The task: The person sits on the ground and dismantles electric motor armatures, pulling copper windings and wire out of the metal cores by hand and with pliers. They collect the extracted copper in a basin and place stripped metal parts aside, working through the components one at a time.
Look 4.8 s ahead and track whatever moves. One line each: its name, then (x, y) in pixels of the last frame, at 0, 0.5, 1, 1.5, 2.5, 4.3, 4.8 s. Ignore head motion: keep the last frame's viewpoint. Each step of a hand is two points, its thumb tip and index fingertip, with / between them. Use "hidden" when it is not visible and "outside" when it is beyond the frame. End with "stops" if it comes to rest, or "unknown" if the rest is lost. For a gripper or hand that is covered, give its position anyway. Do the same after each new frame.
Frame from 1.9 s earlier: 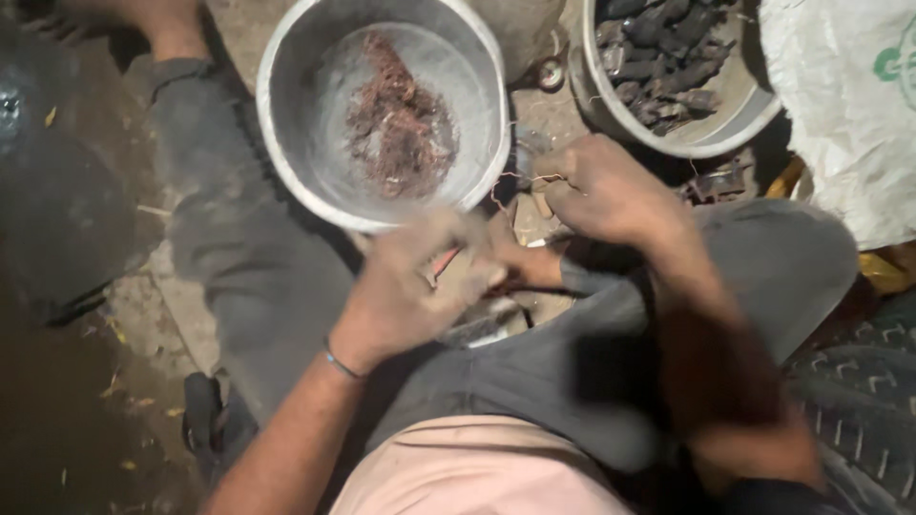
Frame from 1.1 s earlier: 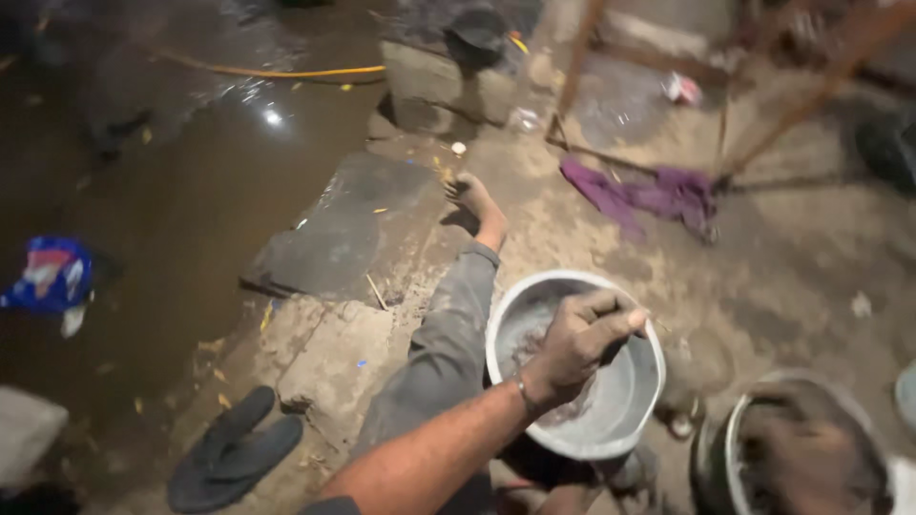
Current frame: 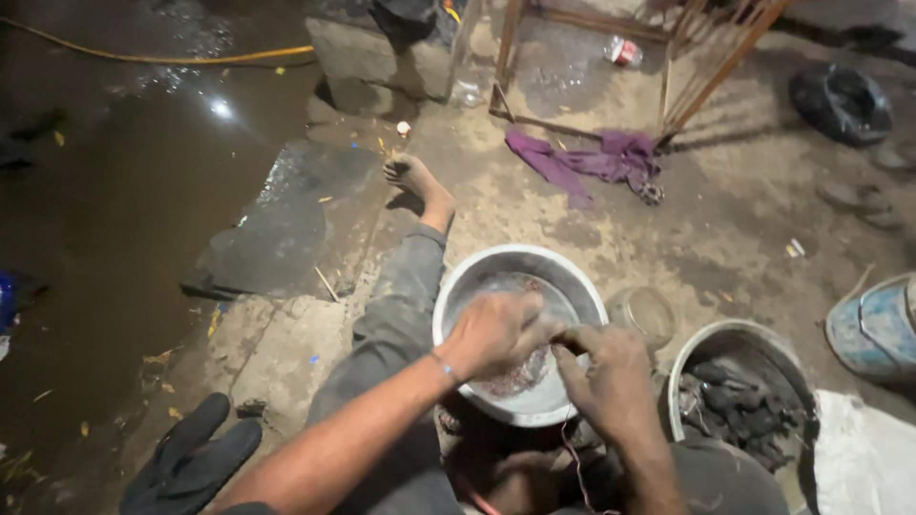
long copper wire strand: (567, 422) (513, 286) (451, 377) (489, 301) (516, 287) hidden (601, 295)
left hand: (562, 334)/(530, 331) (502, 248)/(512, 265) (470, 254)/(463, 261) (474, 230)/(489, 266) (525, 255)/(506, 262) (422, 457)/(428, 448) (469, 437)/(472, 423)
right hand: (555, 354)/(559, 340) (493, 376)/(496, 356) (521, 335)/(523, 329) (503, 351)/(513, 346) (554, 329)/(540, 318) unknown

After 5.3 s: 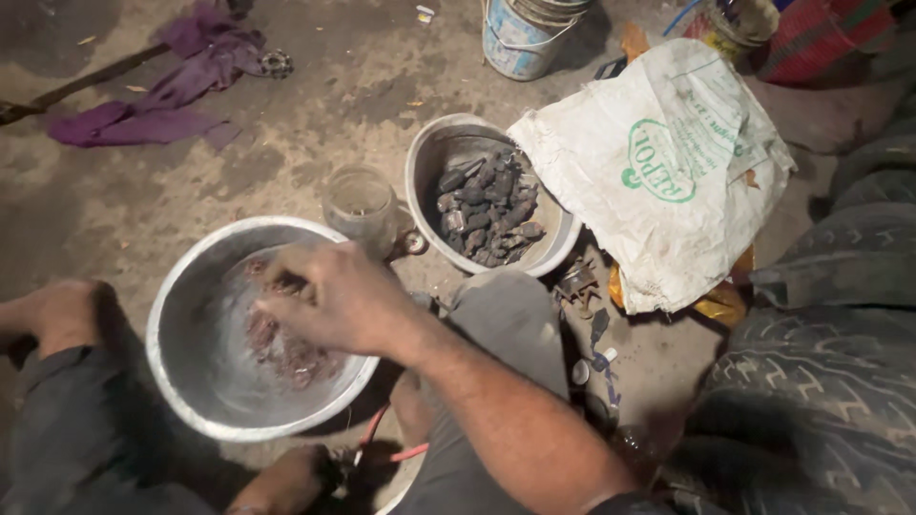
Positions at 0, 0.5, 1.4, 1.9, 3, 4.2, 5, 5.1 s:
round slotted motor core with copper windings: hidden (249, 368) (278, 368) (274, 367) (273, 358) (284, 338) (255, 353) (258, 352)
left hand: (312, 469)/(315, 450) (234, 388)/(251, 352) (213, 366)/(262, 332) (237, 371)/(273, 341) (235, 356)/(273, 336) (277, 361)/(284, 334) (259, 353)/(255, 334) (261, 353)/(256, 335)
right hand: (262, 309)/(271, 281) (259, 363)/(260, 323) (304, 350)/(295, 323) (295, 347)/(286, 322) (319, 279)/(318, 278) (308, 304)/(319, 308) (299, 334)/(309, 330) (299, 336)/(309, 332)

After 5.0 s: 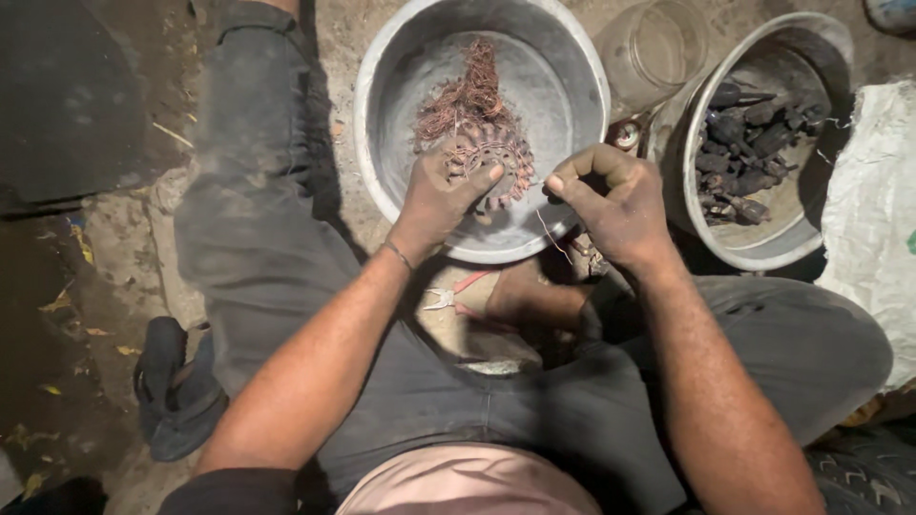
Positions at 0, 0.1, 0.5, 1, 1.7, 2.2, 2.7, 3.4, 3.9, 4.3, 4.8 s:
round slotted motor core with copper windings: (487, 164) (488, 165) (481, 166) (492, 166) (513, 177) (436, 144) (446, 120) (435, 120) (447, 118) (459, 129) (466, 154)
red-handled pliers: (457, 298) (457, 298) (457, 298) (457, 298) (457, 298) (457, 298) (462, 311) (456, 323) (510, 264) (525, 245) (550, 216)
left hand: (498, 169)/(492, 142) (498, 170)/(491, 143) (497, 174)/(480, 152) (502, 175)/(490, 153) (517, 188)/(506, 157) (441, 134)/(436, 126) (441, 121)/(437, 109) (431, 123)/(439, 102) (454, 147)/(450, 102) (473, 157)/(463, 111) (493, 178)/(454, 149)
right hand: (556, 180)/(562, 181) (555, 184)/(562, 184) (560, 175)/(553, 182) (541, 201)/(535, 196) (539, 184)/(561, 207) (481, 331)/(476, 317) (446, 309)/(444, 291) (445, 324)/(458, 318) (526, 325)/(501, 279) (532, 304)/(523, 289) (537, 262)/(542, 251)

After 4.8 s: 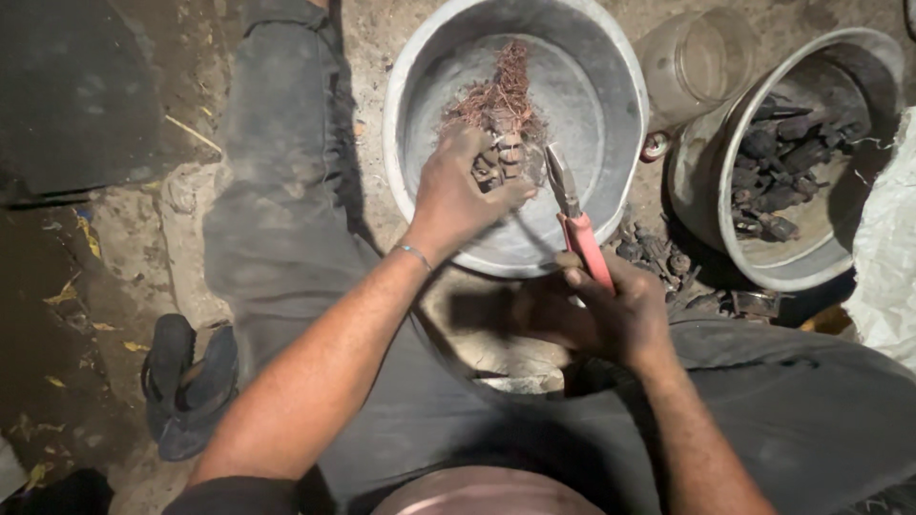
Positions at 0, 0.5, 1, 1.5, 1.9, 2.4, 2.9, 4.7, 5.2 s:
round slotted motor core with copper windings: (501, 162) (492, 159) (497, 160) (497, 164) (494, 180) (491, 179) (492, 183) (504, 180) (496, 171)
red-handled pliers: (575, 225) (568, 220) (595, 216) (600, 214) (569, 212) (567, 214) (555, 232) (554, 235) (552, 242)
left hand: (529, 188)/(488, 156) (519, 189)/(479, 142) (496, 155)/(480, 157) (495, 147)/(491, 149) (506, 155)/(486, 160) (511, 163)/(482, 168) (494, 140)/(486, 161) (496, 158)/(502, 133) (507, 160)/(498, 149)
right hand: (570, 278)/(574, 266) (567, 270)/(576, 260) (595, 267)/(594, 278) (593, 268)/(608, 242) (580, 263)/(591, 227) (582, 267)/(593, 232) (564, 273)/(568, 284) (554, 278)/(553, 284) (565, 296)/(532, 294)

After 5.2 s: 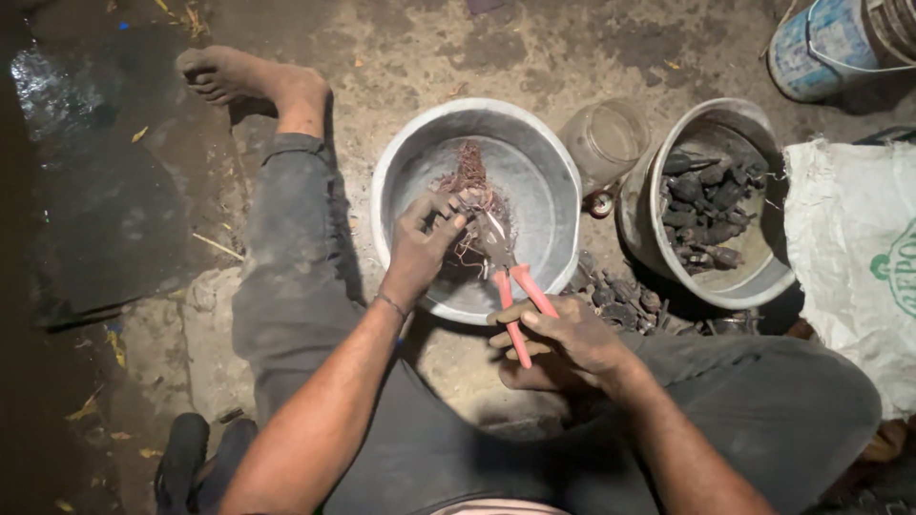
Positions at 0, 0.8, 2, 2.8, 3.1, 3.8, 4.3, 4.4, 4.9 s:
round slotted motor core with copper windings: (458, 226) (460, 231) (450, 235) (429, 231) (424, 217) (404, 205) (455, 228) (452, 227) (470, 235)
red-handled pliers: (511, 275) (509, 289) (518, 298) (503, 305) (561, 269) (498, 365) hidden hidden hidden
left hand: (465, 216)/(458, 210) (433, 217)/(440, 185) (419, 203)/(446, 198) (402, 190)/(428, 194) (407, 191)/(413, 186) (417, 196)/(385, 176) (467, 229)/(450, 193) (464, 226)/(447, 193) (484, 238)/(472, 204)
right hand: (528, 316)/(505, 323) (520, 330)/(522, 332) (522, 333)/(532, 342) (521, 348)/(516, 336) (552, 317)/(553, 313) (526, 378)/(527, 372) (522, 267)/(518, 258) (528, 262)/(524, 253) (516, 278)/(509, 275)

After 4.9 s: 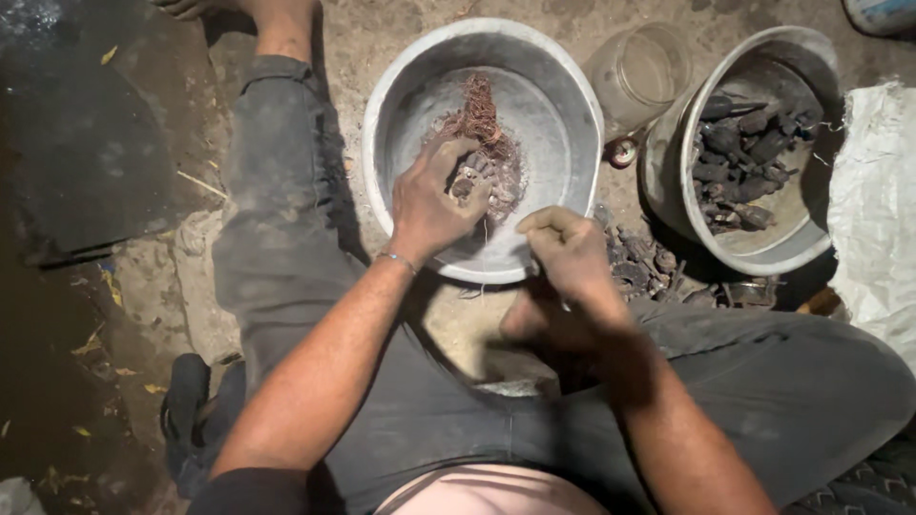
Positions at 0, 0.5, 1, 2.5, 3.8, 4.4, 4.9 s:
round slotted motor core with copper windings: (471, 180) (461, 206) (469, 251) (502, 55) (481, 74) (477, 62) (475, 62)
left hand: (487, 185)/(474, 144) (473, 207)/(463, 166) (491, 236)/(458, 199) (532, 48)/(490, 7) (518, 44)/(467, 32) (524, 46)/(469, 29) (508, 34)/(453, 17)
right hand: (521, 231)/(512, 227) (489, 238)/(482, 232) (589, 277)/(559, 261) (585, 113)/(572, 99) (613, 119)/(609, 85) (569, 131)/(560, 119) (615, 97)/(610, 89)

